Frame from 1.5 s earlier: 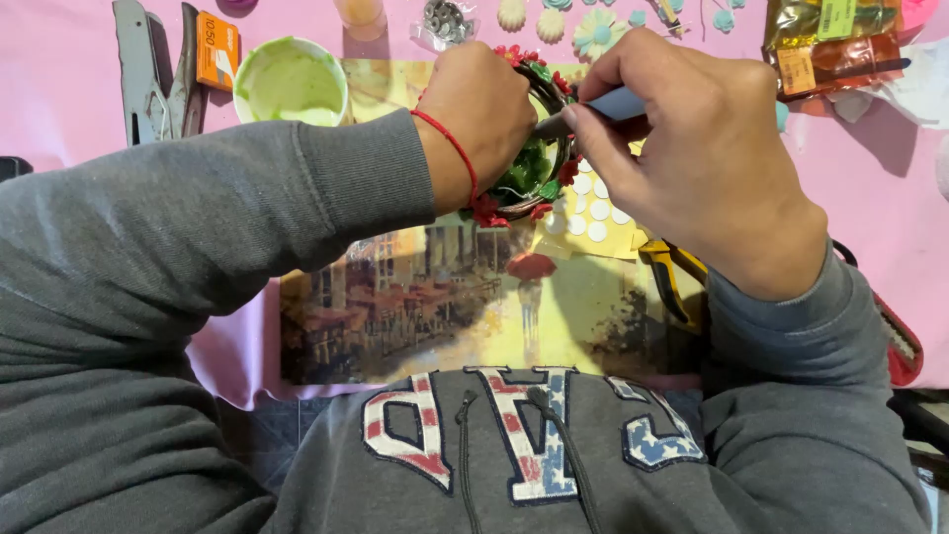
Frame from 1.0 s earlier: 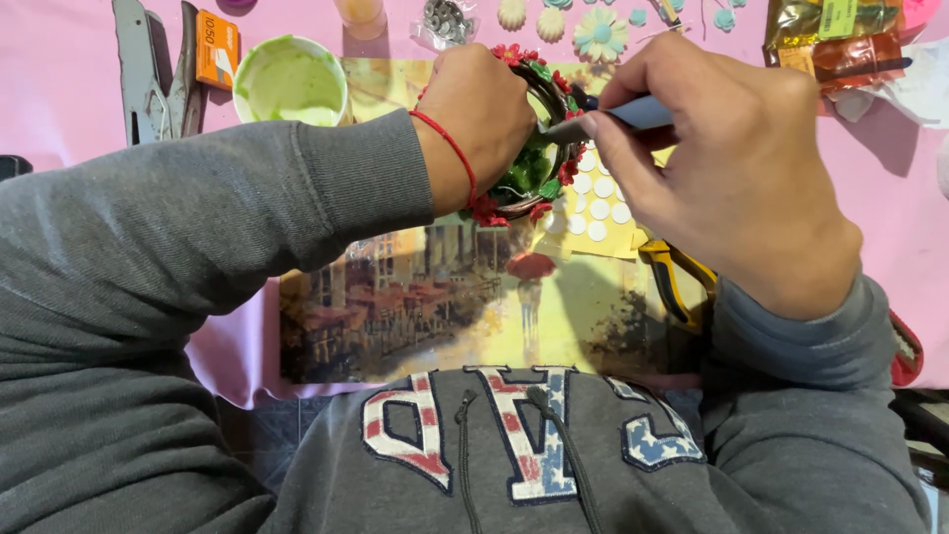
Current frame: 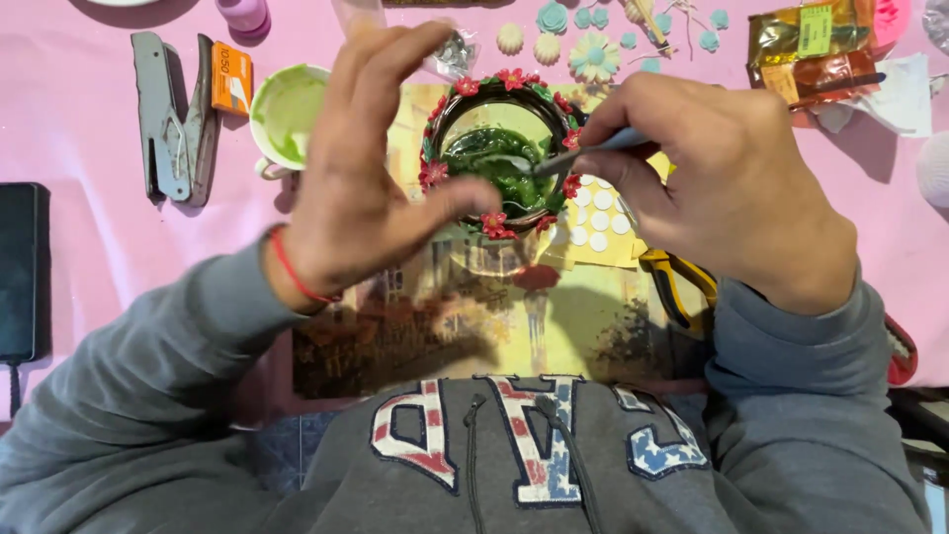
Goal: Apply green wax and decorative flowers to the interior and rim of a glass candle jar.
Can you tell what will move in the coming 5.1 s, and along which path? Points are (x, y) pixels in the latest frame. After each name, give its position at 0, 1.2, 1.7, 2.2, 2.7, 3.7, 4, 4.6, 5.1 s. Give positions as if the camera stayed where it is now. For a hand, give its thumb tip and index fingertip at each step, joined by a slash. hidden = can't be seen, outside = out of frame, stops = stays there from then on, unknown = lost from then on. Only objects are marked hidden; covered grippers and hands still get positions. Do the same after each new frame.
glass candle jar with red flower rim: (500, 160) (496, 209) stops
spoon with gray-blue handle: (571, 159) (550, 162) (559, 162) (575, 179) (570, 186) (575, 183) (577, 170) stops
left hand: (511, 200)/(441, 27) (446, 266)/(455, 75) (476, 239)/(477, 175) (511, 204)/(484, 212) (497, 204)/(467, 214) (505, 218)/(486, 214) (499, 219)/(481, 220) (496, 217)/(483, 217) (490, 212)/(473, 212)
right hand: (593, 164)/(601, 144) (584, 153)/(589, 135) (591, 150)/(595, 133) (592, 171)/(595, 154) (592, 181)/(600, 172) (598, 171)/(603, 161) (605, 157)/(611, 143) stops

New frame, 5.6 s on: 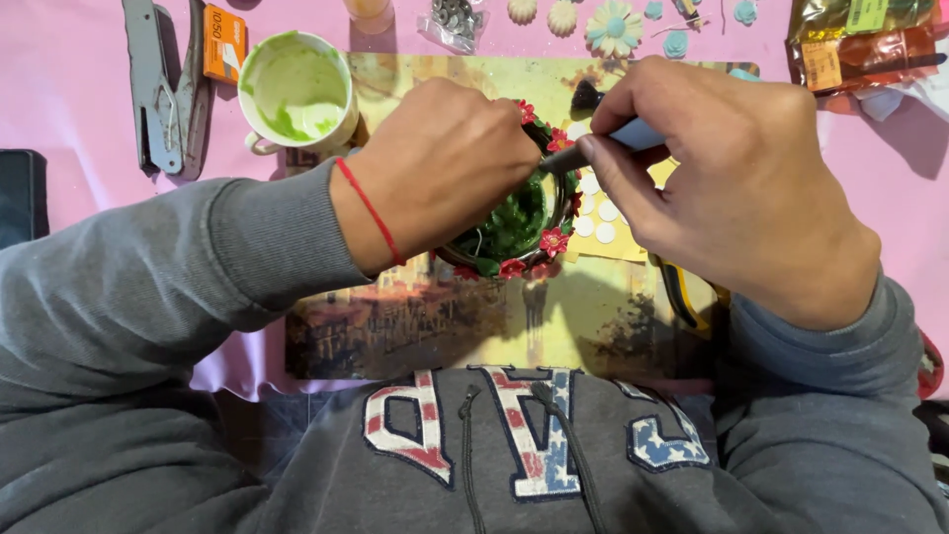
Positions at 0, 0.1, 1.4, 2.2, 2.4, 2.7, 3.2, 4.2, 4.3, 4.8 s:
spoon with gray-blue handle: (571, 157) (574, 155) (586, 163) (596, 164) (598, 163) (598, 161) (593, 159) (559, 121) (568, 125) (550, 128)
left hand: (502, 149)/(476, 161) (515, 143)/(483, 159) (512, 177)/(488, 186) (511, 180)/(485, 192) (511, 179)/(486, 190) (511, 175)/(486, 186) (512, 182)/(491, 188) (510, 189)/(496, 198) (508, 193)/(490, 204) (501, 194)/(483, 207)
right hand: (607, 140)/(615, 129) (607, 142)/(612, 127) (623, 150)/(636, 138) (627, 152)/(634, 137) (628, 149)/(638, 138) (630, 147)/(637, 132) (623, 146)/(633, 133) (593, 75)/(611, 41) (597, 97)/(610, 58) (575, 101)/(579, 69)

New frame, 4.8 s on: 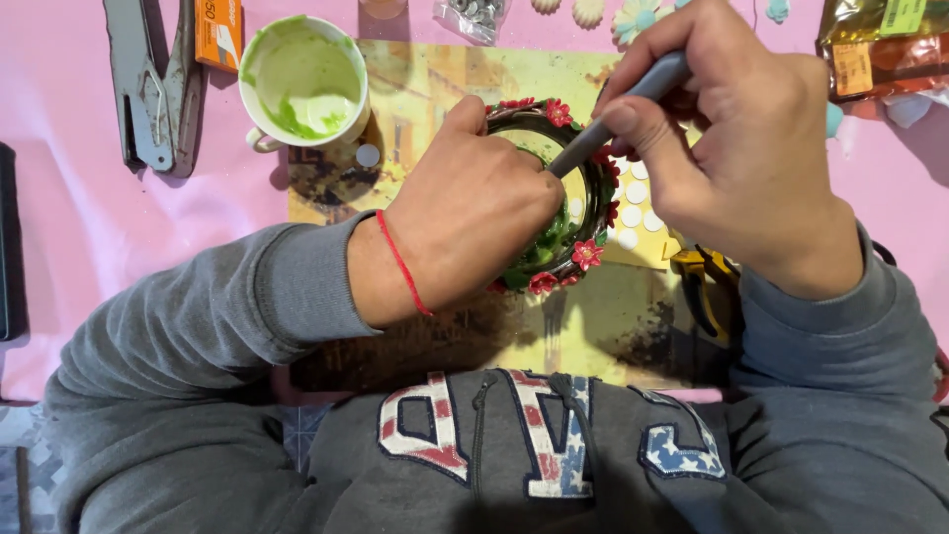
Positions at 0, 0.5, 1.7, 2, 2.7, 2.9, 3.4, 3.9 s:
spoon with gray-blue handle: (593, 138) (588, 158) (591, 166) (590, 158) (591, 139) (625, 140) (650, 180) (601, 245)
left hand: (528, 203)/(507, 217) (521, 210)/(504, 225) (525, 210)/(504, 221) (524, 208)/(503, 219) (528, 207)/(508, 217) (525, 204)/(502, 216) (521, 197)/(490, 212) (544, 180)/(515, 194)
right hand: (622, 109)/(633, 75) (602, 137)/(621, 110) (614, 130)/(631, 119) (614, 120)/(637, 104) (616, 104)/(635, 78) (666, 90)/(708, 59) (686, 126)/(736, 117) (626, 254)/(623, 227)

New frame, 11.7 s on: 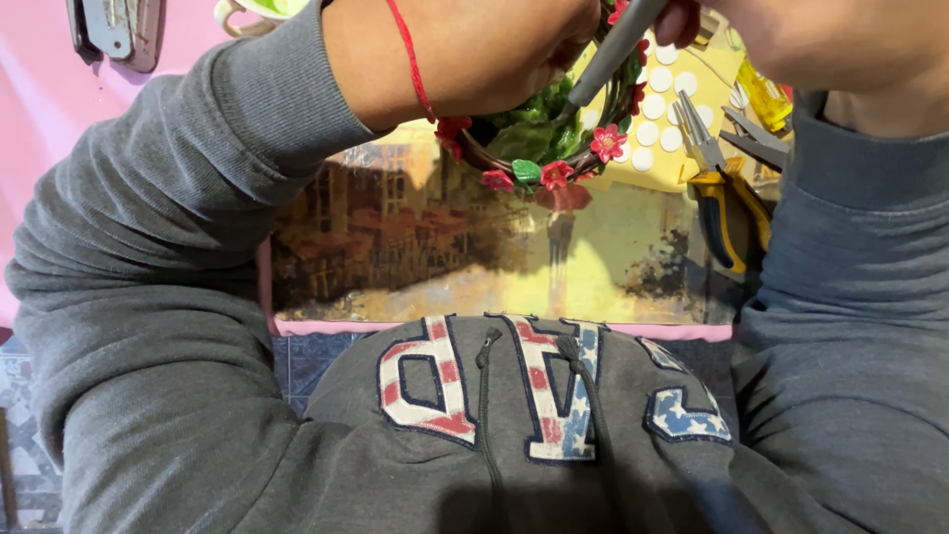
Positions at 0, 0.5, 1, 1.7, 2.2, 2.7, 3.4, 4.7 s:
spoon with gray-blue handle: hidden hidden (607, 65) (623, 79) (618, 111) (615, 98) (618, 91) (659, 59)
left hand: (558, 57)/(555, 55) (554, 56)/(549, 52) (562, 51)/(568, 51) (555, 54)/(551, 61) (559, 48)/(528, 42) (558, 36)/(538, 38) (562, 29)/(551, 29) unknown

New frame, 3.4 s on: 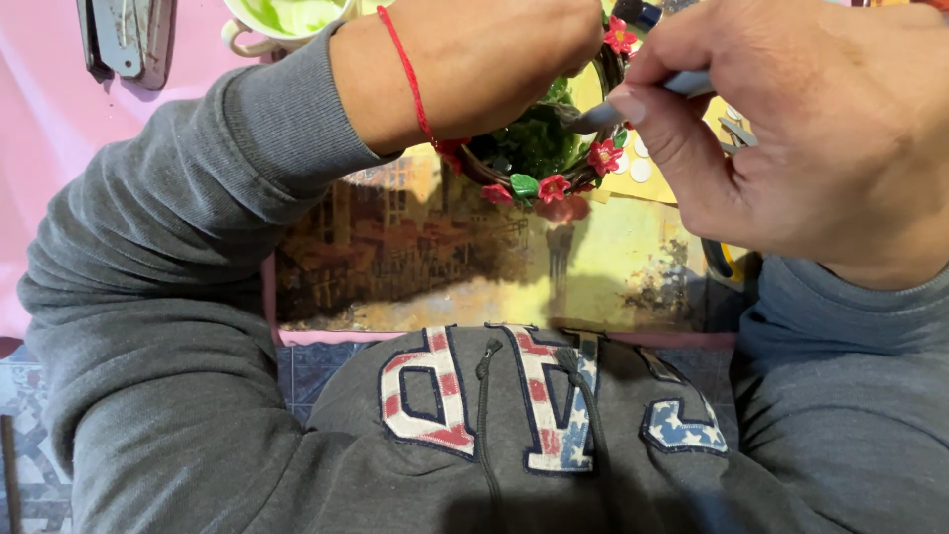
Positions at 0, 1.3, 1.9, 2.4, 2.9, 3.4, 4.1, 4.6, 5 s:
glass candle jar with red flower rim: (534, 116) (534, 116) (534, 116) (534, 116) (534, 116) (534, 116) (534, 116) (534, 116) (533, 86)
spoon with gray-blue handle: (605, 114) (642, 85) outside outside outside outside stops
right hand: (639, 61)/(653, 68) (699, 17)/(720, 14) outside unknown

